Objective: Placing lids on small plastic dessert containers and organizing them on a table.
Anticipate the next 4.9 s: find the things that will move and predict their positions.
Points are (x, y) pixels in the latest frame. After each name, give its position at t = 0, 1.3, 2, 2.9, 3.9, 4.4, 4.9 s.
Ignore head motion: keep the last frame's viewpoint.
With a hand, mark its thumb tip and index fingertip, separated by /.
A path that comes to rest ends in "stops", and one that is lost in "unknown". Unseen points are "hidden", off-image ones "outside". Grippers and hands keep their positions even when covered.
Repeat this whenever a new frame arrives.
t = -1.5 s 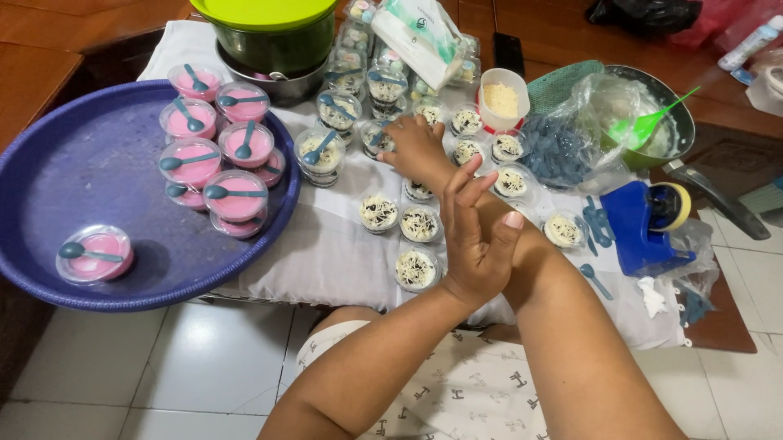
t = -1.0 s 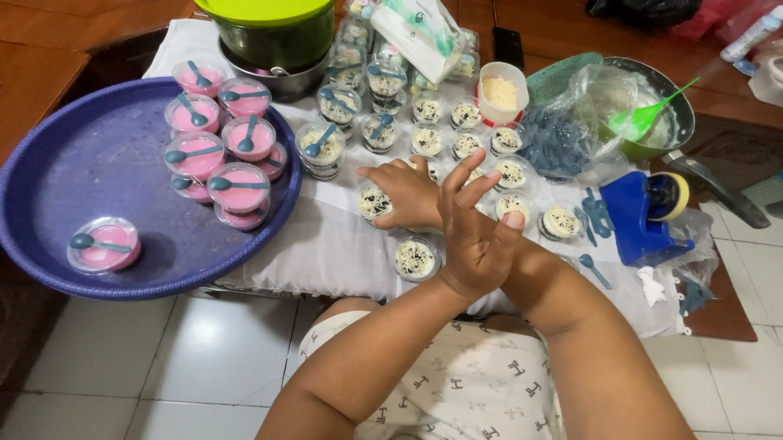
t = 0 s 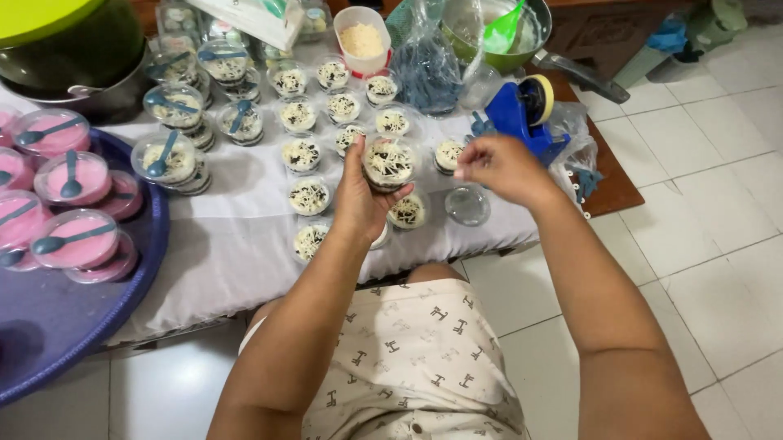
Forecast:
cookies-and-cream dessert cup: (389, 165) (387, 167) (404, 172) (440, 190) (436, 174) (445, 187) (448, 185)
clear plastic lid: (466, 204) (462, 201) (419, 169) (434, 191) (427, 176) (438, 188) (442, 187)
small blue plastic spoon: (490, 184) (490, 184) (490, 184) (490, 184) (505, 181) (438, 189) (439, 188)
left hand: (354, 136)/(384, 142) (360, 139)/(383, 142) (423, 175)/(408, 144) (424, 173)/(421, 173) (423, 178)/(409, 157) (416, 159)/(423, 168) (427, 170)/(427, 168)
right hand: (459, 179)/(461, 165) (482, 182)/(464, 173) (438, 174)/(458, 154) (452, 159)/(440, 168) (519, 198)/(518, 196) (461, 188)/(455, 185) (458, 183)/(456, 181)

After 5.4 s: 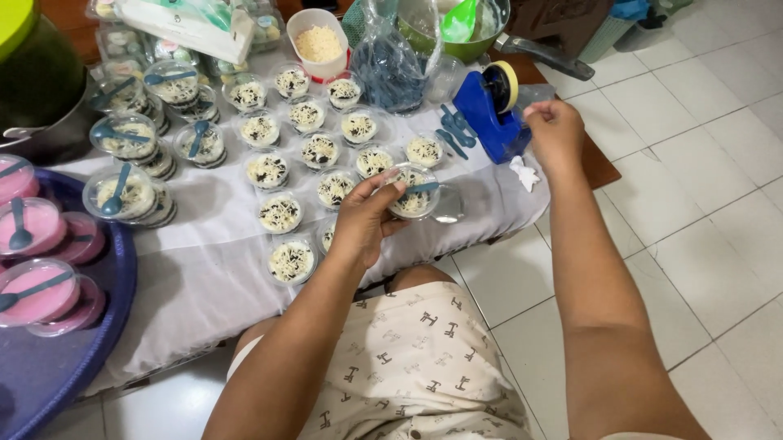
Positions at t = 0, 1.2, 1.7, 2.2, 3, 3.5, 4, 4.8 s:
cookies-and-cream dessert cup: (412, 193) (414, 199) (396, 185) (378, 174) (371, 167) (336, 148) (224, 135) (175, 127)
clear plastic lid: (412, 191) (414, 196) (397, 182) (379, 171) (372, 164) (335, 146) (222, 132) (172, 123)
small blue plastic spoon: (420, 188) (423, 194) (410, 182) (388, 176) (361, 156) (344, 143) (223, 127) (172, 120)
piece of clear tape: (526, 110) (526, 155) (423, 181) (398, 170) (382, 164) hidden hidden hidden
left hand: (402, 183)/(395, 172) (404, 190)/(398, 178) (400, 188)/(383, 168) (387, 178)/(364, 155) (379, 177)/(350, 154) (321, 152)/(306, 140) (197, 136)/(192, 131) (111, 160)/(96, 155)
right hand: (524, 113)/(527, 111) (529, 150)/(529, 148) (425, 180)/(427, 183) (402, 167)/(405, 172) (389, 163)/(389, 167) (338, 150)/(359, 116) (238, 176)/(189, 106) (172, 134)/(188, 81)

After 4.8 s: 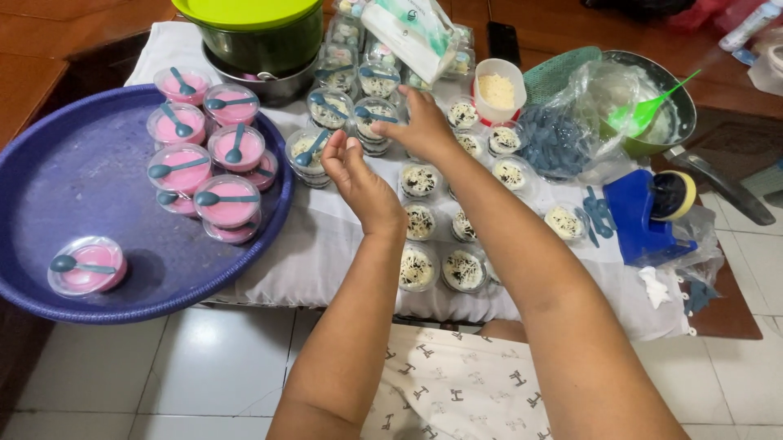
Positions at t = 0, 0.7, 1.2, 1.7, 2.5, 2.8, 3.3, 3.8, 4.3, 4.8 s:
cookies-and-cream dessert cup: (415, 269) (415, 269) (424, 269) (421, 256) (535, 266) (536, 266) (537, 268) (546, 274) (567, 293) (574, 285)
clear plastic lid: (566, 284) (566, 284) (566, 284) (566, 284) (566, 286) (566, 285) (567, 288) (631, 293) (551, 287) (571, 281)
left hand: (352, 137)/(339, 128) (456, 230)/(420, 197) (437, 298)/(408, 253) (436, 283)/(407, 231) (545, 296)/(536, 230) (546, 299)/(537, 231) (545, 301)/(536, 235) (553, 307)/(548, 238) (564, 333)/(569, 233) (575, 307)/(572, 253)
right hand: (373, 128)/(400, 90) (504, 345)/(510, 320) (504, 311)/(512, 311) (631, 295)/(640, 287) (551, 299)/(555, 293) (550, 297)/(555, 293) (565, 294)/(562, 291) (660, 297)/(654, 282) (569, 291)/(561, 272) (614, 276)/(582, 269)

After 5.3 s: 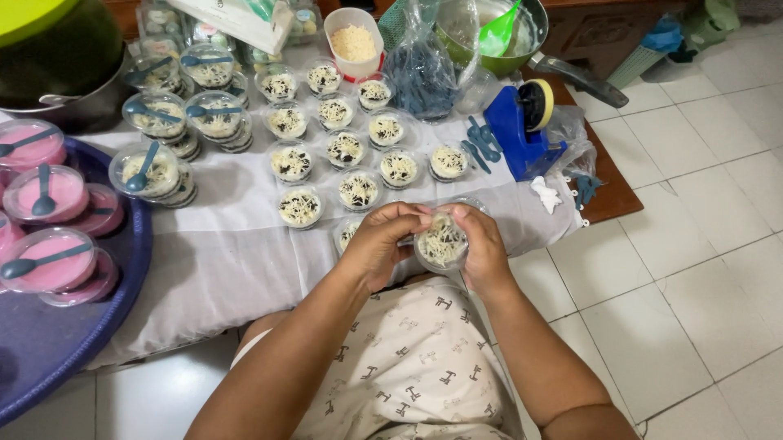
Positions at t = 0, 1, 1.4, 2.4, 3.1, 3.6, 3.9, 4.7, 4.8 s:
cookies-and-cream dessert cup: (440, 242) (412, 196) (409, 197) (407, 203) (411, 202) stops
clear plastic lid: (440, 241) (412, 194) stops
small blue plastic spoon: hidden hidden (489, 126) (414, 197) (419, 197) (422, 199) (420, 200) (422, 198) (424, 194)
piece of clear tape: hidden hidden hidden hidden (554, 131) (555, 147) (547, 164) (535, 182) (482, 194)
left hand: (429, 221)/(422, 223) (403, 203)/(396, 191) (400, 204)/(391, 189) (405, 190)/(393, 180) (402, 195)/(395, 187) (404, 196)/(396, 190) (402, 196)/(395, 190) (403, 197)/(391, 186) (407, 195)/(391, 181)
right hand: (459, 210)/(441, 210) (484, 147)/(490, 147) (493, 137)/(495, 119) (424, 202)/(428, 198) (552, 133)/(558, 134) (566, 131)/(567, 134) (557, 152)/(561, 156) (541, 165)/(544, 165) (486, 184)/(487, 183)

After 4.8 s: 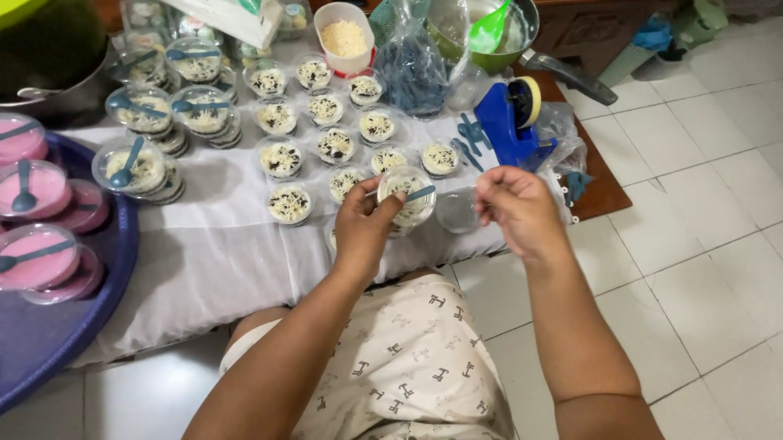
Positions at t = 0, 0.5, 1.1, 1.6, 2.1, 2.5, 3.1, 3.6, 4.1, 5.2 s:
cookies-and-cream dessert cup: (406, 198) (384, 184) (381, 183) (376, 183) (363, 177) (217, 164) (211, 171) (208, 180) stops
cookies-and-cream dessert cup: (267, 82) (267, 82) (267, 82) (267, 82) (267, 82) (267, 82) (267, 82) (267, 82) hidden (354, 147)
clear plastic lid: (406, 196) (385, 181) (383, 181) (378, 180) (362, 173) (217, 161) (209, 167) (207, 178) stops
small blue plastic spoon: (418, 193) (396, 188) hidden hidden (375, 167) (225, 161) (209, 163) hidden hidden (212, 182)
piece of clear tape: (476, 193) (407, 185) (395, 183) (389, 181) hidden hidden hidden hidden hidden hidden
left hand: (401, 195)/(385, 180) (389, 193)/(366, 170) (392, 194)/(366, 169) (388, 192)/(358, 166) (354, 173)/(345, 168) (206, 160)/(197, 168) (206, 163)/(196, 178) (261, 151)/(224, 117) (274, 78)/(261, 72) (385, 168)/(344, 110)
right hand: (480, 183)/(481, 183) (411, 179)/(412, 184) (404, 184)/(401, 188) (395, 184)/(403, 191) (375, 217)/(360, 169) (304, 283)/(295, 241) (311, 272)/(306, 252) (314, 292)/(332, 282) (334, 282)/(334, 262) (449, 211)/(451, 202)

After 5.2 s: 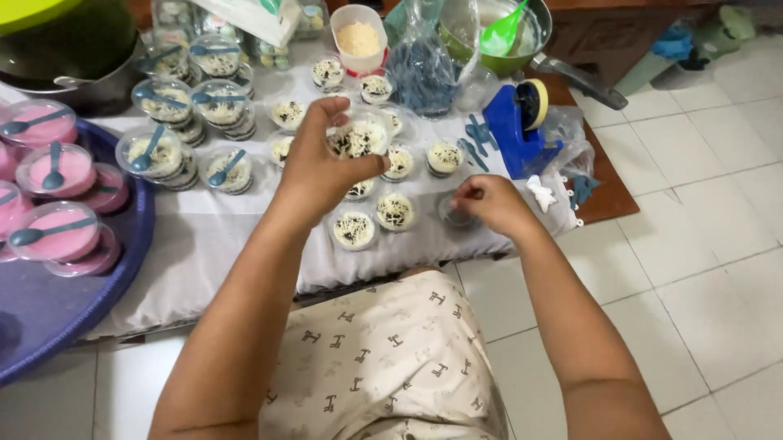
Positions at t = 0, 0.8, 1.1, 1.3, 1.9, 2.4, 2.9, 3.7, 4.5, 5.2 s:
cookies-and-cream dessert cup: (358, 141) (389, 192) (388, 194) (389, 194) (391, 196) (395, 199) (417, 213) (434, 208) (415, 193) (408, 192)
clear plastic lid: (458, 210) (459, 211) (458, 210) (457, 211) (448, 213) (491, 191) (424, 211) (434, 205) (415, 190) (408, 189)
left hand: (388, 161)/(350, 104) (404, 219)/(382, 159) (404, 221)/(382, 160) (402, 220)/(382, 161) (407, 223)/(385, 162) (409, 228)/(390, 167) (421, 249)/(414, 158) (430, 209)/(429, 184) (409, 194)/(405, 186) (406, 191)/(396, 172)
right hand: (453, 208)/(455, 200) (442, 220)/(449, 214) (444, 217)/(449, 212) (444, 217)/(449, 212) (441, 216)/(447, 211) (501, 183)/(489, 179) (434, 204)/(442, 187) (471, 184)/(444, 189) (482, 140)/(489, 138) (484, 163)/(488, 164)

